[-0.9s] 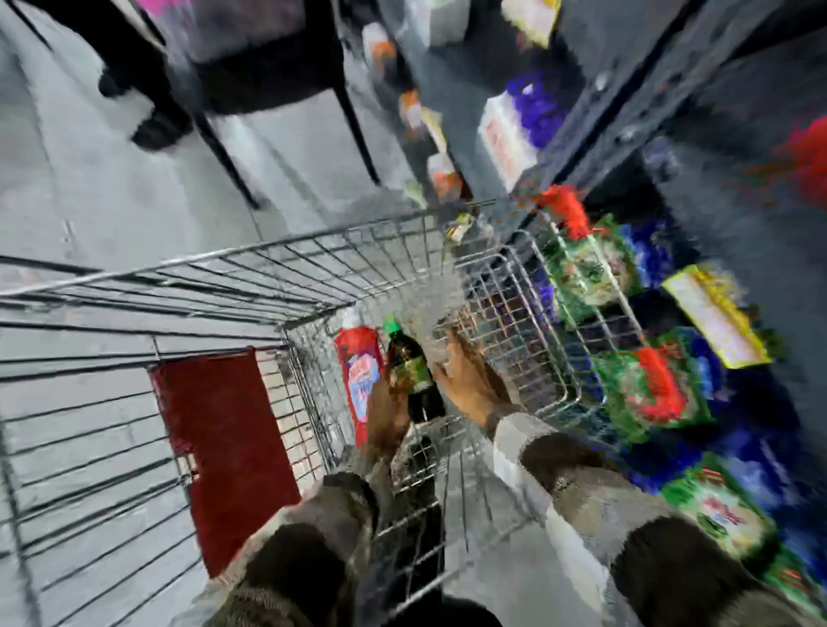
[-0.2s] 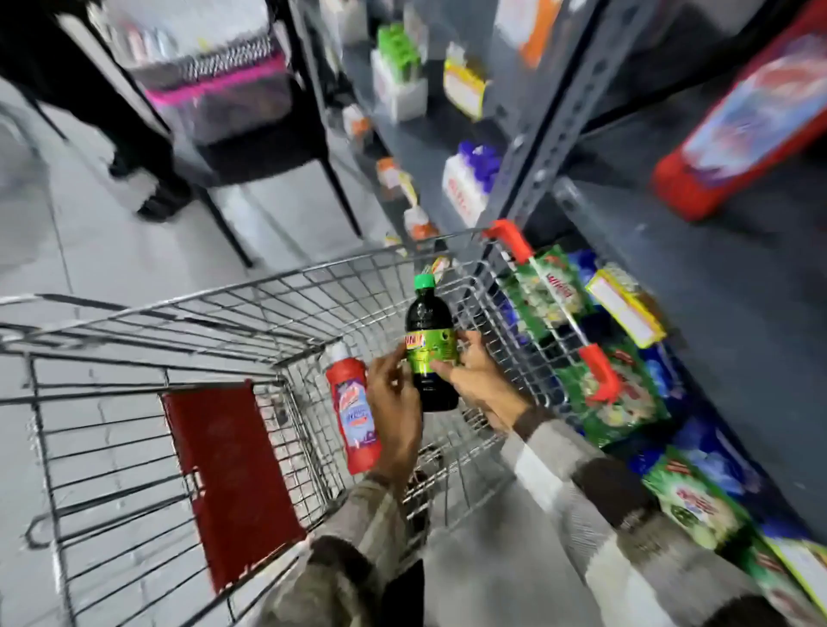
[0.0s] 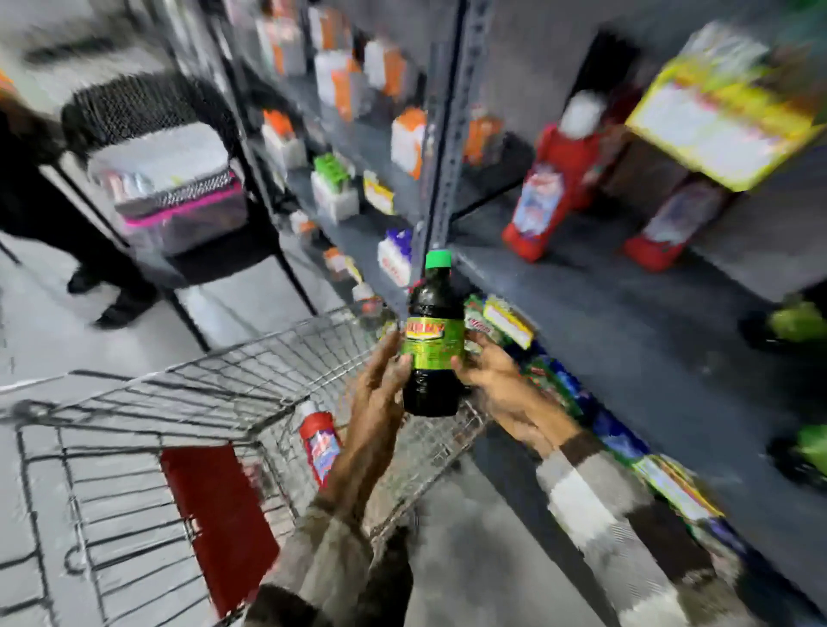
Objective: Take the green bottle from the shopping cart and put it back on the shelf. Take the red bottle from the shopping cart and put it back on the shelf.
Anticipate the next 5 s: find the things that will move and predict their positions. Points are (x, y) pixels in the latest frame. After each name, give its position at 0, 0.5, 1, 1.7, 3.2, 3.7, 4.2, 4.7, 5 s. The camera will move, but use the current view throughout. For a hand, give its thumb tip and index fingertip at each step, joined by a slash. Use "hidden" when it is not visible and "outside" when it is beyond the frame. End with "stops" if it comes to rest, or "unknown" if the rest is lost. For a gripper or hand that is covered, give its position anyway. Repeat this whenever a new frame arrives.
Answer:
dark Sunny bottle with green cap: (434, 337) (805, 381) (768, 377) (753, 371) hidden (758, 368) stops
red Harpic bottle with white cap: (322, 446) (322, 446) (322, 446) hidden (315, 441) (368, 409) (660, 398) (649, 253) (644, 251)
left hand: (415, 360)/(414, 339) (745, 442)/(743, 386) (721, 417)/(730, 379) (713, 397)/(732, 352) (307, 455)/(306, 446) (351, 401)/(353, 368) (571, 383)/(583, 342) (598, 265)/(603, 247) (599, 254)/(602, 239)
right hand: (446, 368)/(444, 336) (788, 423)/(809, 386) (709, 433)/(779, 389) (706, 408)/(769, 389) (321, 458)/(327, 443) (369, 454)/(407, 393) (604, 445)/(671, 394) (628, 282)/(660, 259) (623, 278)/(658, 263)

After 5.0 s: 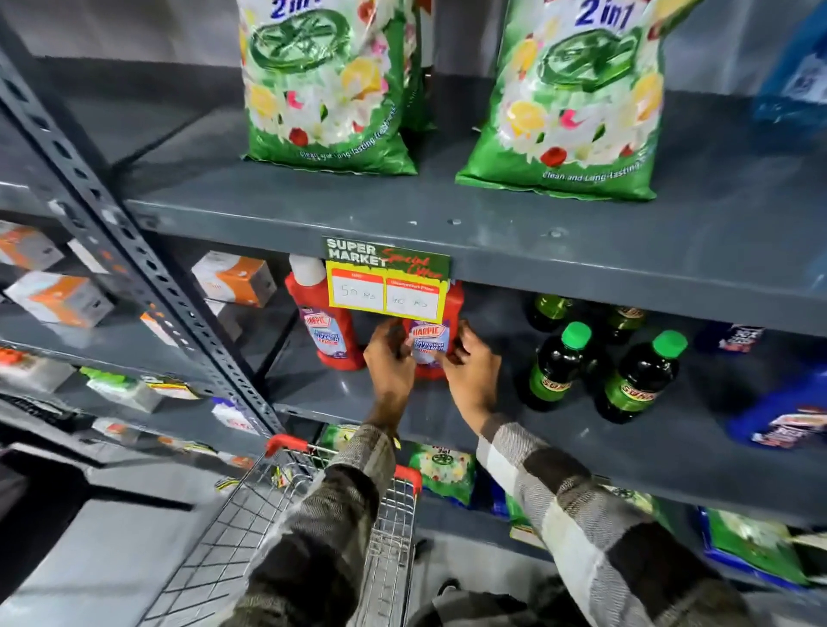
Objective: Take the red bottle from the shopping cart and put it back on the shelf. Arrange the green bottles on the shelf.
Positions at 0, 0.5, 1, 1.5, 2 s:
left hand: (403, 343)/(398, 328) (381, 367)/(345, 361) (366, 355)/(322, 344) (421, 389)/(381, 387) (577, 415)/(535, 373)
right hand: (432, 356)/(449, 327) (427, 369)/(437, 345) (422, 367)/(438, 344) (466, 417)/(476, 389) (606, 416)/(650, 409)

